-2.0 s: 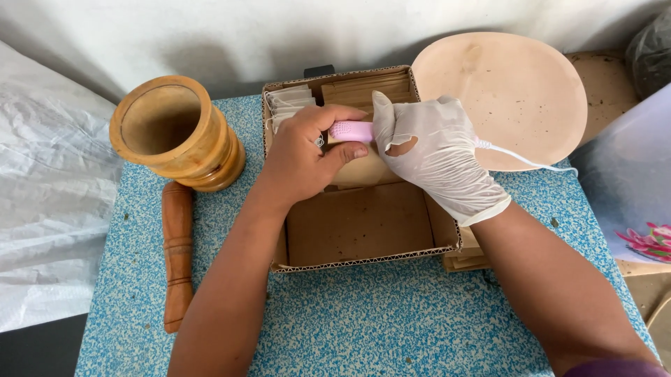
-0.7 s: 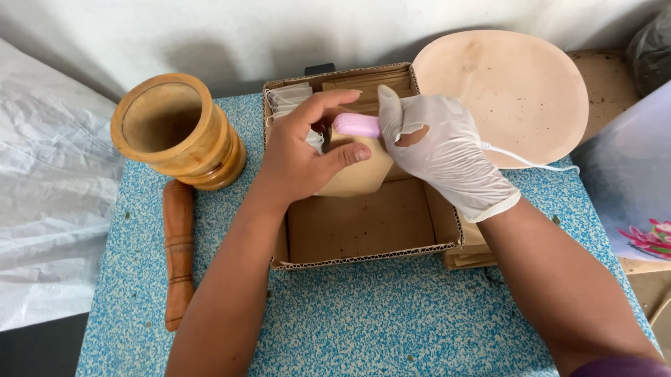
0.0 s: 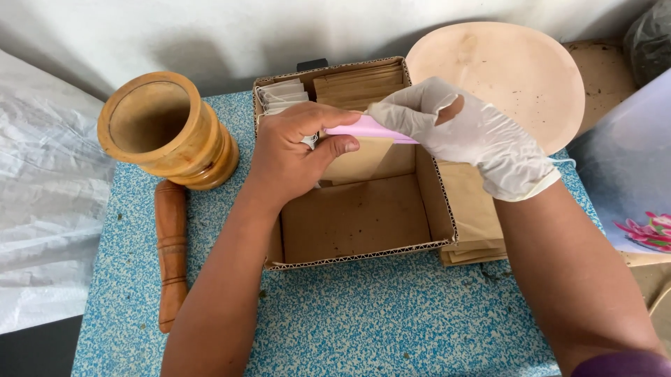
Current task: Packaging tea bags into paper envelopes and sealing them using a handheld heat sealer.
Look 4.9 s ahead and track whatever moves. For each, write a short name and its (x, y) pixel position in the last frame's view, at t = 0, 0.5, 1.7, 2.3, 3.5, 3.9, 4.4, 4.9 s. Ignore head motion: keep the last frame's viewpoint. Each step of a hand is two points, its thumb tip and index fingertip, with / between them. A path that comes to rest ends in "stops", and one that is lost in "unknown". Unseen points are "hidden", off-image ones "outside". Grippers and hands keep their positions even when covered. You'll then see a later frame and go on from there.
pink handheld heat sealer: (372, 128) (367, 127) (371, 127) (359, 126) (357, 122) (358, 116) (355, 121) (352, 121)
brown paper envelope: (356, 160) (353, 160) (352, 164) (357, 161) (345, 158) (341, 160) stops
left hand: (359, 141)/(358, 118) (357, 142)/(353, 117) (354, 146)/(353, 110) (356, 145)/(356, 110) (337, 117)/(323, 137) (336, 111)/(325, 135) (335, 113)/(307, 143) (334, 113)/(307, 141)
right hand: (395, 108)/(398, 133) (382, 116)/(376, 141) (380, 136)/(397, 143) (376, 116)/(376, 137) (365, 113)/(395, 133) (354, 123)/(394, 134) (363, 118)/(397, 134) (366, 114)/(401, 137)

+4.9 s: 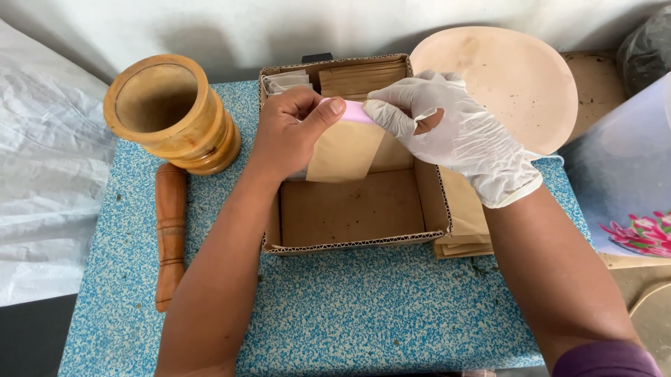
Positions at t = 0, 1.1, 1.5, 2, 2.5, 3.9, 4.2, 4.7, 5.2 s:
brown paper envelope: (344, 151) (362, 150) (366, 148) (366, 146) (366, 153) (365, 149) (364, 150) (357, 154) (364, 154)
left hand: (340, 103)/(312, 129) (357, 129)/(341, 73) (357, 155)/(344, 78) (355, 144)/(343, 84) (362, 138)/(353, 94) (359, 135)/(350, 105) (352, 129)/(344, 112) (379, 142)/(338, 105) (361, 148)/(348, 96)
right hand: (371, 105)/(403, 129) (373, 111)/(420, 128) (377, 115)/(412, 123) (389, 107)/(414, 127) (373, 115)/(403, 124) (375, 113)/(413, 129) (374, 115)/(409, 132) (355, 119)/(395, 134) (374, 114)/(404, 129)

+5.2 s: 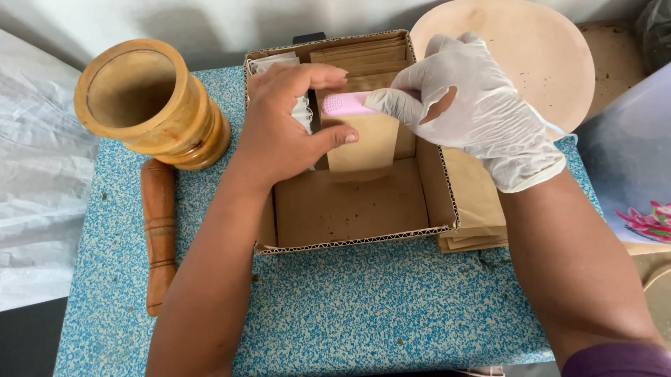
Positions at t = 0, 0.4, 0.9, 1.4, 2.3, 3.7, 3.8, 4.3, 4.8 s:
pink handheld heat sealer: (359, 103) (368, 83) (469, 55) (658, 154) (651, 221) (596, 220) stops
brown paper envelope: (363, 143) (360, 134) (368, 120) (368, 120) (368, 120) (351, 133) (352, 133) (354, 128) (370, 113)
left hand: (359, 138)/(342, 79) (349, 138)/(334, 69) (385, 60)/(397, 27) (582, 144)/(587, 116) (567, 232)/(581, 191) (323, 144)/(310, 93) (315, 138)/(310, 101) (328, 142)/(315, 111) (341, 143)/(322, 125)
right hand: (372, 99)/(405, 114) (372, 92)/(410, 96) (410, 96)/(488, 91) (558, 154)/(613, 182) (568, 218)/(616, 214) (360, 137)/(354, 75) (360, 139)/(357, 74) (363, 132)/(357, 71) (372, 106)/(372, 41)

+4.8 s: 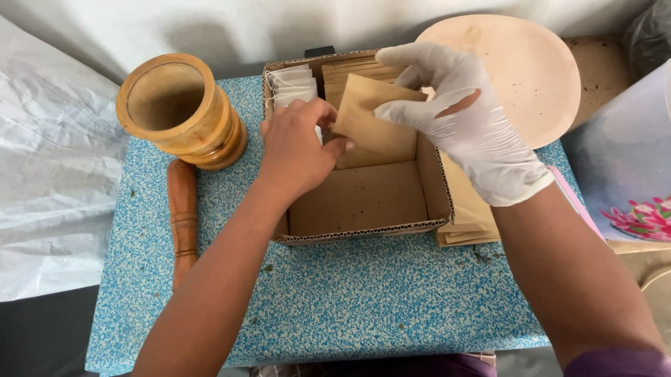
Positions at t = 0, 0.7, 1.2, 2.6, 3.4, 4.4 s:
brown paper envelope: (377, 117) (371, 140) (368, 141) (366, 144) (342, 149) (402, 135)
white tea bag: hidden hidden hidden hidden (305, 149) (318, 138)
left hand: (351, 144)/(334, 128) (356, 130)/(350, 130) (348, 141)/(340, 125) (339, 141)/(336, 127) (286, 156)/(289, 146) (306, 123)/(308, 111)
right hand: (380, 111)/(380, 56) (393, 140)/(400, 114) (392, 137)/(398, 121) (392, 138)/(398, 121) (349, 149)/(348, 134) (347, 142)/(327, 88)

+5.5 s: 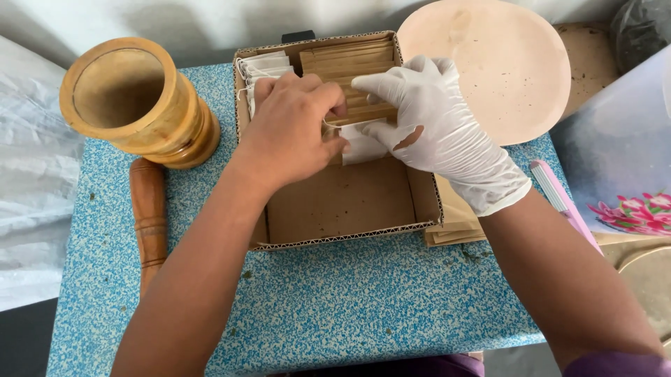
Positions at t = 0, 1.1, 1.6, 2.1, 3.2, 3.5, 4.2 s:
pink handheld heat sealer: (568, 209) (568, 209) (568, 209) (568, 209) (571, 223) (594, 203) (528, 126)
white tea bag: (363, 142) (356, 136) (360, 137) (362, 136) (385, 139) stops
left hand: (345, 147)/(336, 118) (338, 145)/(329, 123) (344, 149)/(336, 123) (352, 150)/(341, 124) (523, 206)/(572, 184) (539, 189)/(569, 166) (456, 134)/(491, 81)
right hand: (368, 130)/(359, 84) (368, 141)/(375, 98) (370, 149)/(370, 98) (372, 145)/(371, 100) (530, 238)/(562, 205) (552, 221)/(587, 180) (491, 149)/(517, 105)

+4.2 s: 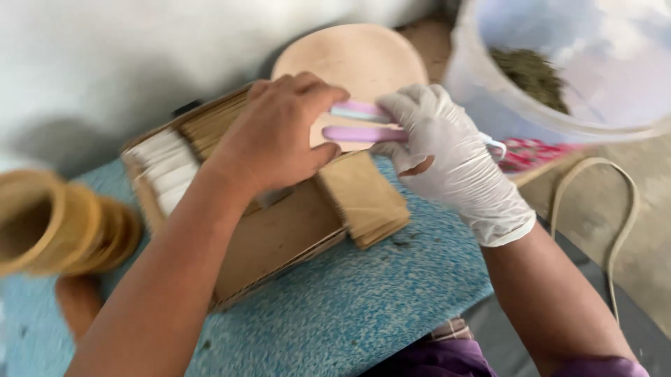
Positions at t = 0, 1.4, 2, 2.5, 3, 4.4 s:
pink handheld heat sealer: (383, 126) (252, 139) (252, 138) (249, 136) (237, 151) (234, 162)
white tea bag: (273, 197) (263, 177) (266, 185) (231, 177) (232, 179) (239, 183)
left hand: (333, 149)/(342, 99) (249, 172)/(233, 154) (241, 173)/(238, 157) (215, 168)/(216, 158) (217, 166)/(181, 155) (236, 184)/(203, 161)
right hand: (371, 151)/(375, 109) (260, 153)/(257, 106) (259, 152)/(255, 108) (263, 149)/(250, 102) (252, 157)/(241, 121) (246, 167)/(236, 137)

